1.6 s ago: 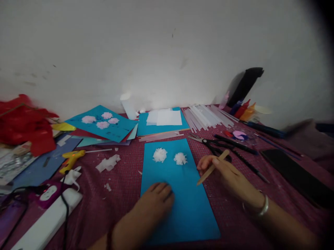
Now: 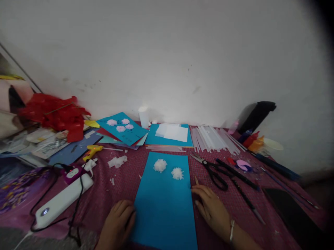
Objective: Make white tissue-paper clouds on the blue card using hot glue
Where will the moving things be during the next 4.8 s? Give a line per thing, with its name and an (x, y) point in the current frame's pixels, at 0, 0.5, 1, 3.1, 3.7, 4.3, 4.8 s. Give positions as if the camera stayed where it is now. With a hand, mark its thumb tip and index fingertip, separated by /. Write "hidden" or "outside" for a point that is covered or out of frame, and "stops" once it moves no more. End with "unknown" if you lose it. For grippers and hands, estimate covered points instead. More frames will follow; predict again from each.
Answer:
yellow hot glue gun: (93, 150) (93, 150) (93, 150) (180, 189) (201, 205) (190, 192) (187, 188)
left hand: (135, 214)/(137, 213) (132, 207)/(136, 195) (139, 201)/(140, 187) (179, 210)/(174, 206) (182, 176)/(182, 174) (180, 170)/(179, 172) (179, 169)/(178, 172)
right hand: (198, 200)/(189, 193) (201, 196)/(194, 191) (203, 194)/(196, 184) (184, 207)/(180, 185) (204, 198)/(199, 204) (194, 189)/(197, 178) (190, 185)/(193, 177)

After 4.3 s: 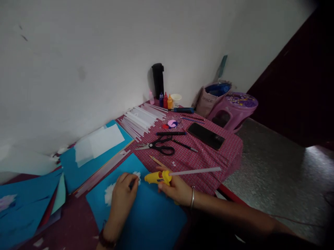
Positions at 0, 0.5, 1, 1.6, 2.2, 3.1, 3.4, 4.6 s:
yellow hot glue gun: (160, 178) (156, 177) (155, 177) (147, 173) (168, 169) (168, 175) (169, 172) (165, 189)
left hand: (138, 178)/(138, 180) (136, 179)/(137, 181) (136, 179)/(137, 181) (136, 178)/(137, 181) (134, 182)/(142, 180) (147, 218)/(147, 221) (133, 182)/(135, 172) outside
right hand: (158, 185)/(154, 170) (154, 183)/(152, 171) (153, 184)/(152, 175) (147, 182)/(148, 172) (168, 169)/(169, 186) (168, 170)/(163, 188) (169, 169)/(163, 186) (169, 179)/(164, 181)

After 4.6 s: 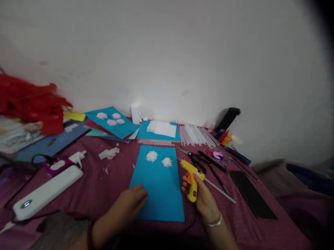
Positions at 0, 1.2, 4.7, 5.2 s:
yellow hot glue gun: (192, 174) (192, 173) (160, 196) (162, 195)
left hand: (148, 200)/(149, 205) (134, 214)/(142, 207) unknown
right hand: (194, 177)/(189, 177) (194, 175)/(188, 176) (156, 200)/(159, 199) (155, 198)/(160, 201)

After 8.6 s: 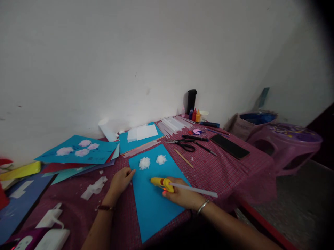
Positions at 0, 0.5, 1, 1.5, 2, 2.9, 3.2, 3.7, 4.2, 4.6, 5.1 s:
yellow hot glue gun: (163, 184) (163, 184) (163, 184) (163, 183) (163, 182) (162, 185) (162, 185) (162, 185) (162, 184) (163, 185) (161, 195)
right hand: (164, 194)/(164, 191) (163, 194)/(165, 191) (163, 194)/(161, 188) (163, 194)/(163, 190) (163, 192)/(163, 188) (163, 194)/(164, 191) (163, 194)/(163, 191) (163, 195)/(163, 190) (163, 195)/(163, 190) (163, 194)/(164, 191) (164, 205)/(164, 198)

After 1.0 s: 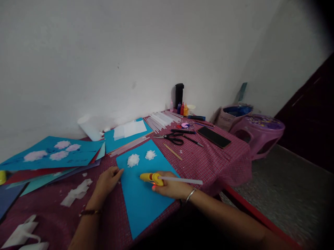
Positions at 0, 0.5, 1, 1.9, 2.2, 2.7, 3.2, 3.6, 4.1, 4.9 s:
yellow hot glue gun: (152, 178) (153, 178) (153, 177) (152, 180) (152, 180) (152, 180) (152, 179) (152, 180) (151, 190) (151, 182)
left hand: (124, 170)/(116, 177) (123, 170)/(117, 178) (124, 170)/(117, 178) (124, 170)/(117, 178) (124, 173)/(118, 177) (123, 170)/(117, 178) (124, 170)/(118, 178) (123, 170)/(118, 178) (124, 170)/(117, 178) (117, 171)/(113, 174)
right hand: (153, 189)/(151, 183) (152, 189)/(153, 185) (153, 187)/(153, 183) (153, 189)/(154, 186) (153, 189)/(153, 186) (153, 189)/(153, 185) (153, 189)/(153, 185) (153, 189)/(154, 186) (154, 199)/(154, 193) (153, 190)/(152, 185)

